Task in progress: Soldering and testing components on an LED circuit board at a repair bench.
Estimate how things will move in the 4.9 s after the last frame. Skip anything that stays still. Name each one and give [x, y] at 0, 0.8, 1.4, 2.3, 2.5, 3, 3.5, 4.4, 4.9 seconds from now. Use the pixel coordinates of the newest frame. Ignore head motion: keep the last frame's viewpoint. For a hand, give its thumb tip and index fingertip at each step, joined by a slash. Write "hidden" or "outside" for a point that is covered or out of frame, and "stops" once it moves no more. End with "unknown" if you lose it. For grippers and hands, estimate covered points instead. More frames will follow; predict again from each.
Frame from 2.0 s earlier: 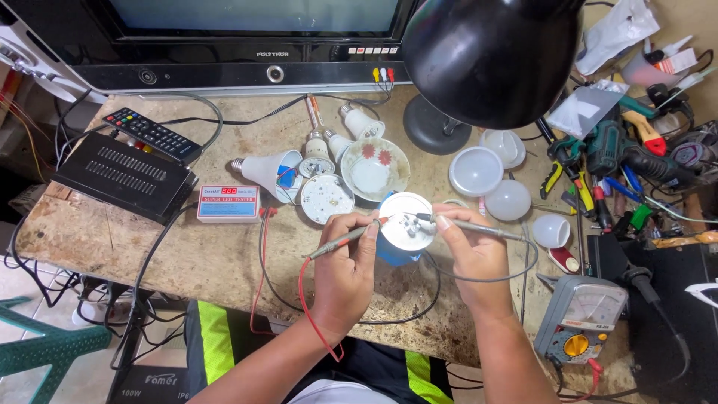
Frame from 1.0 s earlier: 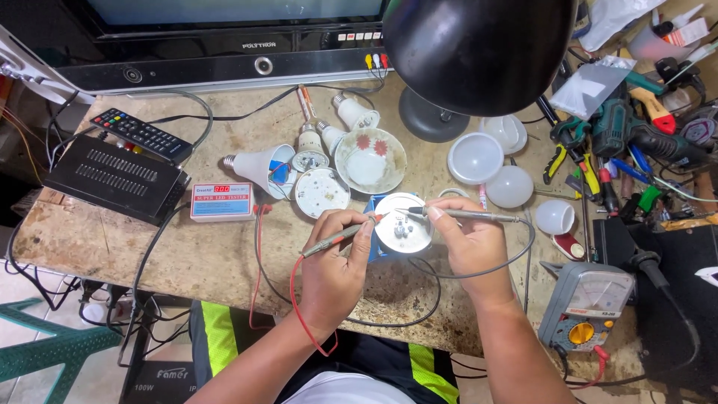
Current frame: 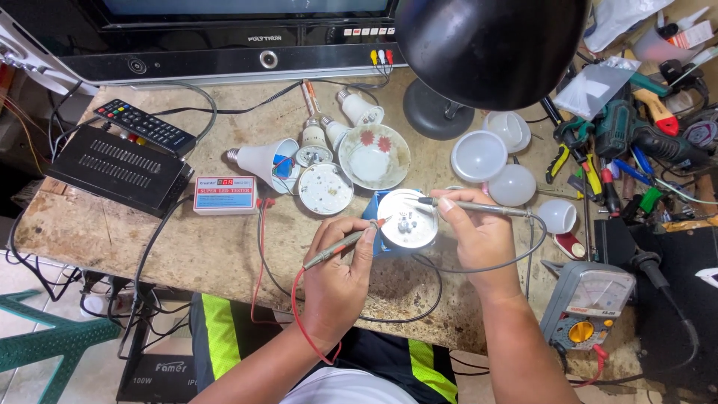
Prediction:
grey test probe with red tip and lead: [340, 245] [341, 234] [342, 236] [339, 222] [337, 231] [344, 237] [344, 239] [343, 276] [333, 238]
grey test probe with black tip and lead: [473, 206] [472, 209] [465, 209] [482, 238] [488, 217] [473, 197] [472, 197] [480, 202] [499, 220]
left hand: [369, 233]/[370, 226] [369, 220]/[368, 220] [375, 219]/[372, 220] [364, 211]/[366, 210] [365, 219]/[365, 217] [369, 223]/[372, 221] [369, 222]/[369, 220] [367, 262]/[372, 256] [360, 227]/[366, 223]
right hand: [444, 203]/[437, 202] [441, 205]/[441, 203] [434, 205]/[434, 202] [460, 225]/[454, 227] [460, 207]/[455, 208] [441, 196]/[438, 199] [438, 197]/[436, 201] [456, 196]/[447, 199] [475, 211]/[466, 209]

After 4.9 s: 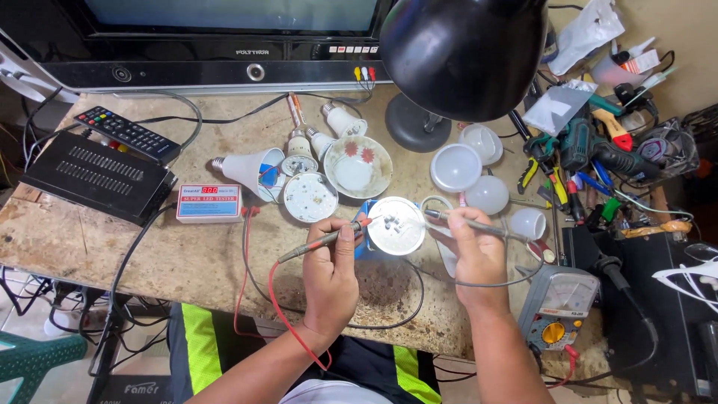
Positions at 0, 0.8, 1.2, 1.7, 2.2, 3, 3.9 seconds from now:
grey test probe with red tip and lead: [320, 241] [328, 242] [330, 243] [331, 242] [332, 264] stops
grey test probe with black tip and lead: [476, 224] [446, 187] [446, 188] [446, 188] [439, 188] [428, 183] [431, 183]
left hand: [346, 231]/[352, 227] [354, 230]/[356, 225] [355, 230]/[358, 225] [355, 227]/[357, 226] [355, 248]/[357, 242] [359, 247]/[363, 240] [359, 248]/[364, 241]
right hand: [453, 216]/[445, 215] [420, 191]/[406, 199] [419, 193]/[408, 199] [418, 192]/[418, 200] [409, 195]/[409, 204] [401, 197]/[400, 203] [403, 198]/[400, 206]

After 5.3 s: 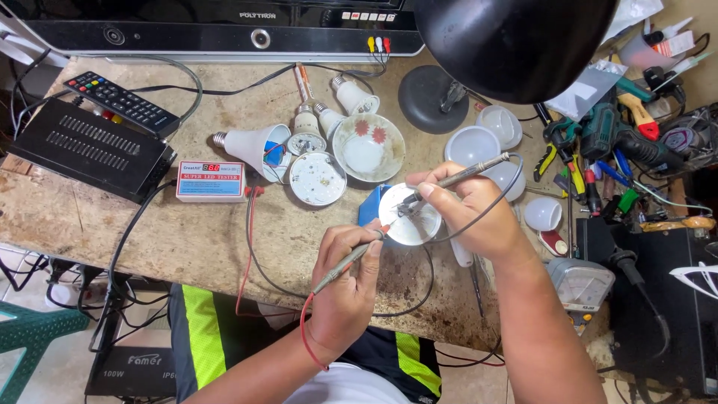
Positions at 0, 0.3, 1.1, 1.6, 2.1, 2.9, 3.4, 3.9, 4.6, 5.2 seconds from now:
grey test probe with red tip and lead: [347, 263] [348, 273] [280, 290] [153, 302] [173, 242] [157, 148] [136, 155] [189, 175] [222, 193] [220, 226]
grey test probe with black tip and lead: [455, 178] [475, 170] [579, 270] [399, 363] [215, 254] [255, 131] [263, 120] [289, 236] [272, 219] [286, 213]
small LED tester box with red display: [211, 180] [211, 180] [211, 180] [211, 180] [211, 180] [211, 180] [211, 180] [197, 178] [146, 190] [146, 190]
left hand: [373, 247]/[376, 236] [375, 257]/[378, 247] [311, 274]/[309, 261] [162, 283]/[172, 274] [143, 248]/[163, 229] [157, 149]/[136, 126] [148, 156]/[122, 132] [189, 213]/[178, 149] [221, 213]/[222, 201] [194, 253]/[200, 230]
right hand: [426, 186]/[423, 195] [448, 173]/[444, 180] [559, 261]/[551, 247] [366, 346]/[353, 331] [223, 262]/[183, 237] [257, 150]/[240, 112] [258, 117]/[250, 90] [248, 245]/[250, 216] [278, 253]/[268, 237] [276, 232]/[273, 213]

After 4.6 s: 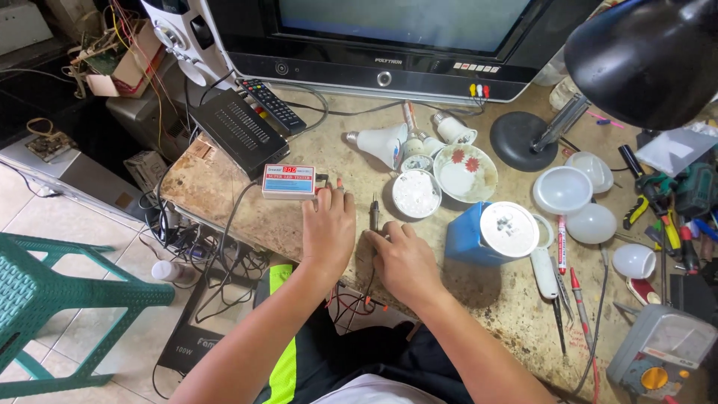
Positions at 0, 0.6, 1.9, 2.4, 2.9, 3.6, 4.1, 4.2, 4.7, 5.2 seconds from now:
grey test probe with red tip and lead: [339, 196] [329, 224] stops
grey test probe with black tip and lead: [374, 224] [387, 221] [377, 232] [377, 232] [377, 232] [377, 232] [377, 232] [377, 232] [389, 237] [451, 305]
folded brown sandpaper: hidden hidden hidden hidden hidden [400, 316] [349, 290] [346, 289] [337, 272] [386, 260]
left hand: [343, 210]/[345, 200] [312, 240]/[320, 222] [456, 290]/[457, 282] unknown
right hand: [381, 252]/[374, 237] [383, 233]/[382, 218] unknown

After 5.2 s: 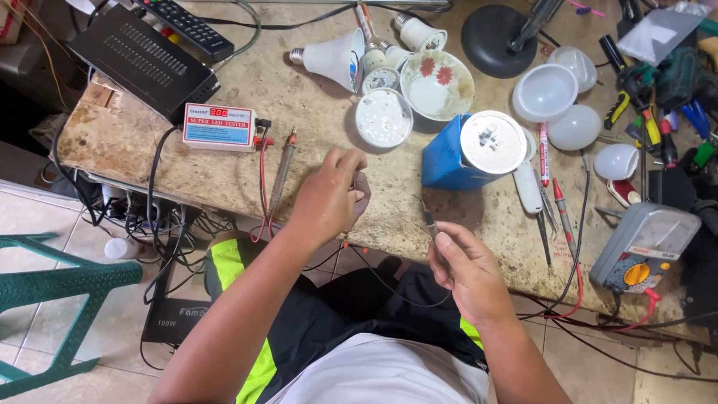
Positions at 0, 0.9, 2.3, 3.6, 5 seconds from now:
grey test probe with black tip and lead: [435, 233] [390, 214] [387, 212] [388, 202] [389, 212]
left hand: [358, 197]/[361, 167] [355, 219]/[357, 193] stops
right hand: [446, 240]/[432, 227] [381, 213]/[379, 206] [379, 210]/[376, 207] [382, 203]/[384, 200] [381, 216]/[381, 210]

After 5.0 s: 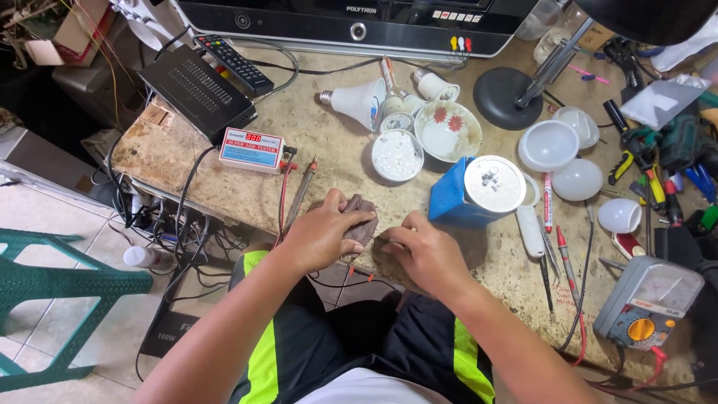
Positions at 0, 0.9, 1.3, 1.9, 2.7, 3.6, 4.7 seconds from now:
grey test probe with black tip and lead: [396, 242] [394, 249] [391, 250] [398, 242] [393, 244] [460, 254] [484, 272]
folded brown sandpaper: [360, 221] [362, 219] [362, 221] [362, 221] [360, 223] [412, 216] [378, 211]
left hand: [361, 250]/[367, 221] [364, 250]/[370, 221] [363, 250]/[369, 221] [361, 252]/[368, 222] [362, 250]/[368, 222] [421, 229]/[430, 194] [317, 207]/[310, 185]
right hand: [388, 244]/[388, 238] [388, 246]/[391, 245] [388, 251]/[384, 248] [390, 243]/[387, 240] [390, 242]/[391, 242] [459, 255]/[452, 240] [470, 275]/[486, 259]

